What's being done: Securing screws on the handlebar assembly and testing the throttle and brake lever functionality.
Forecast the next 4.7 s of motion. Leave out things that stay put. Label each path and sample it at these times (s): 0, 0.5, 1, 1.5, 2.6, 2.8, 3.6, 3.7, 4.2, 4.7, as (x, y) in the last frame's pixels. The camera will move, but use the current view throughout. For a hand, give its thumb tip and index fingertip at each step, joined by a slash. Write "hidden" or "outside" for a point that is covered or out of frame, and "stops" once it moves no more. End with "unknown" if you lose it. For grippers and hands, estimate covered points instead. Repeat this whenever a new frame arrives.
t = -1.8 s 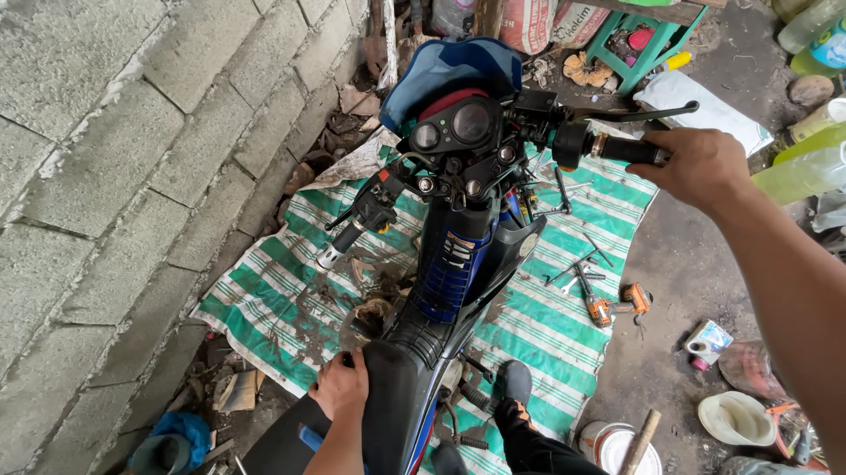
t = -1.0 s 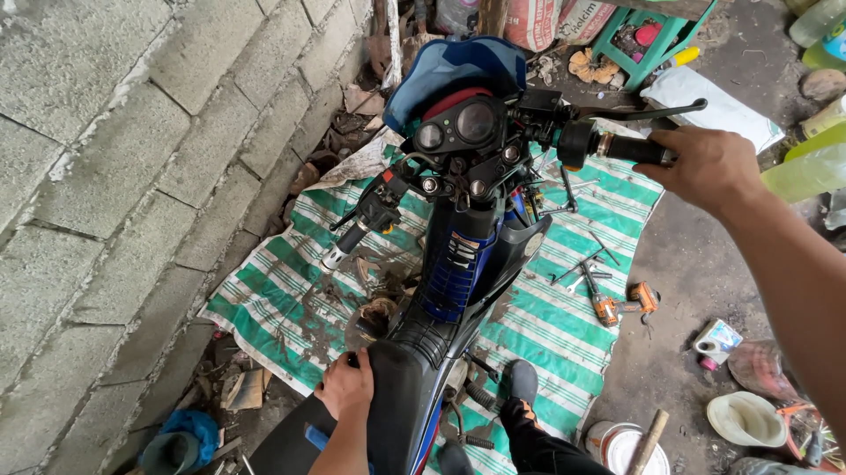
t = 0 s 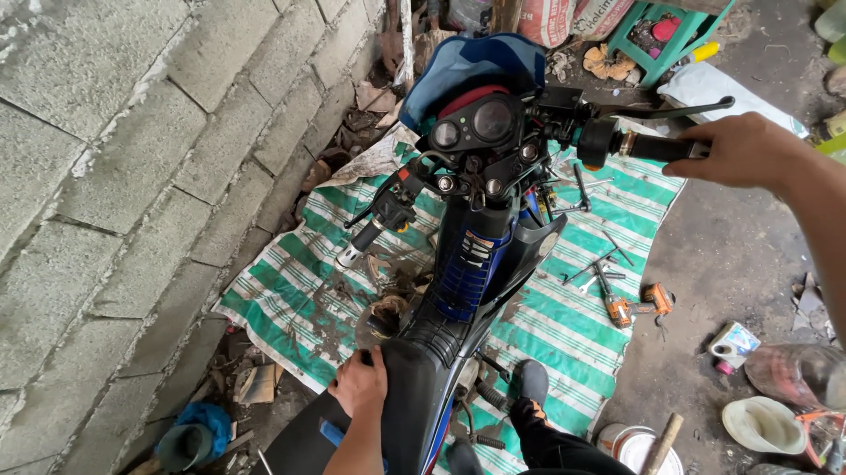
right hand: (661, 170)/(677, 141) (633, 172)/(650, 129) (644, 169)/(646, 132) stops

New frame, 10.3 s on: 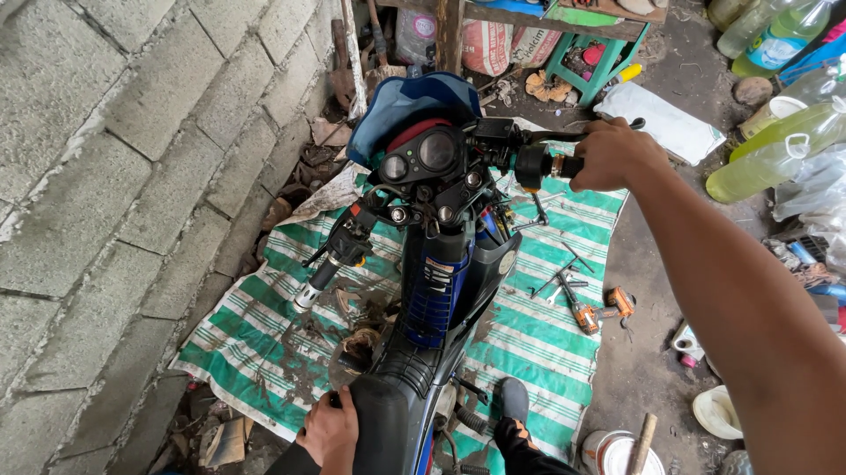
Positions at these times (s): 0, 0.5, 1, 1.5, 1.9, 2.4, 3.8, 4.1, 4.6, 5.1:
black throttle grip: (582, 168) (581, 167) (580, 168) (583, 167) (592, 168) stops
right hand: (570, 185)/(574, 154) (570, 185)/(574, 152) (573, 185)/(588, 172) (581, 187)/(591, 173) (576, 189)/(596, 166) (587, 181)/(599, 164) (591, 182)/(610, 156) (596, 180)/(612, 169) (590, 182)/(609, 159) (595, 178)/(616, 187)

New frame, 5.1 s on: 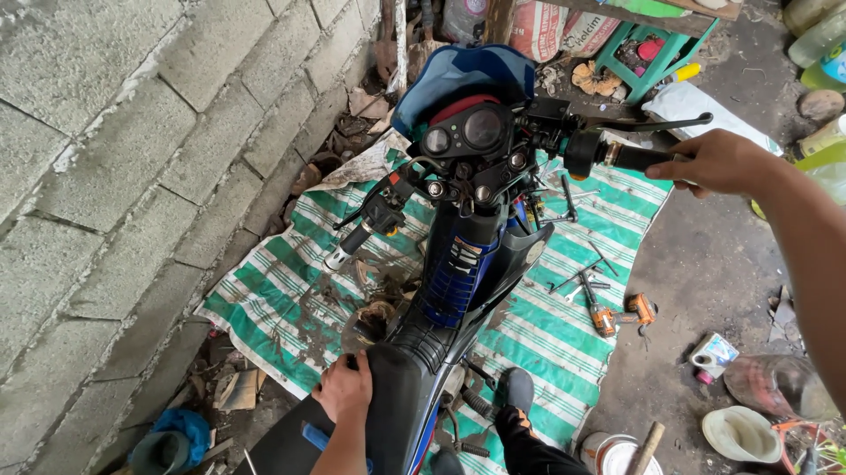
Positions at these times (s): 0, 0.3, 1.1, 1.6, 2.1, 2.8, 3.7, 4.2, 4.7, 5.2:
black throttle grip: (646, 160) (645, 160) (644, 161) (645, 162) (644, 161) (643, 164) (656, 175) stops
pair of orange-handled screwdrivers: (251, 464) (251, 464) (251, 464) (251, 464) (251, 464) (251, 464) (251, 464) (251, 464) (251, 464) outside
left hand: (362, 351)/(351, 358) (362, 350)/(351, 358) (361, 350)/(351, 359) (361, 349)/(353, 358) (361, 349)/(354, 362) (359, 351)/(350, 360) (366, 350)/(349, 356) outside/(387, 465) outside outside
right hand: (647, 171)/(668, 183) (648, 172)/(667, 181) (643, 176)/(664, 150) (648, 172)/(680, 190) (658, 174)/(670, 189) (655, 176)/(673, 179) (556, 373)/(555, 375) (449, 446)/(454, 435) outside/(320, 455) outside/(333, 452)

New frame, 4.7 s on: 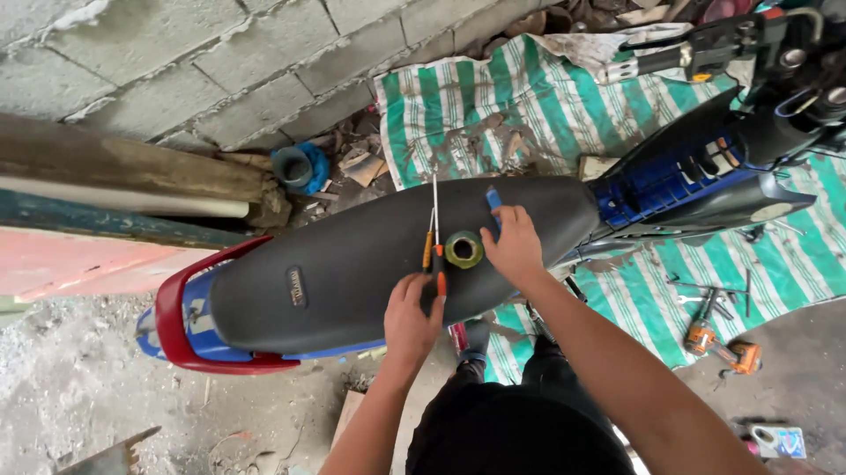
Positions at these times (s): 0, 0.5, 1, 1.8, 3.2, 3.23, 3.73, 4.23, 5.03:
pair of orange-handled screwdrivers: (434, 247) (433, 233) (434, 232) (494, 254) outside outside outside outside outside
blue utility knife: (496, 206) (497, 215) (503, 221) (535, 271) outside outside outside outside outside
yellow-green tape roll: (463, 249) (463, 249) (463, 249) (512, 279) hidden hidden hidden hidden outside
left hand: (442, 296)/(429, 275) (448, 262)/(424, 225) (438, 254)/(418, 236) (500, 275)/(485, 262) outside outside outside outside unknown
right hand: (484, 232)/(494, 214) (488, 242)/(501, 221) (505, 240)/(512, 229) (510, 274)/(519, 275) outside outside outside outside outside

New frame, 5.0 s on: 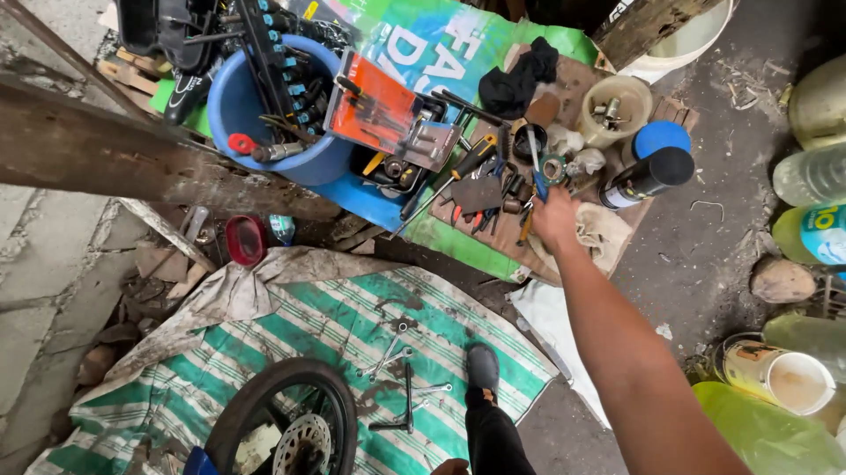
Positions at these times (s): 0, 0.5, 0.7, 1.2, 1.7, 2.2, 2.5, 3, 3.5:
pair of orange-handled screwdrivers: (531, 205) (558, 208) (545, 227) hidden hidden hidden hidden hidden hidden
blue utility knife: (539, 178) (563, 185) (569, 195) hidden hidden hidden hidden hidden hidden
right hand: (532, 199)/(544, 198) (563, 199)/(588, 199) (544, 247)/(565, 217) (434, 432)/(426, 398) (473, 417)/(481, 412) (376, 449)/(380, 420) outside (409, 378)/(415, 354) (409, 398)/(416, 374)

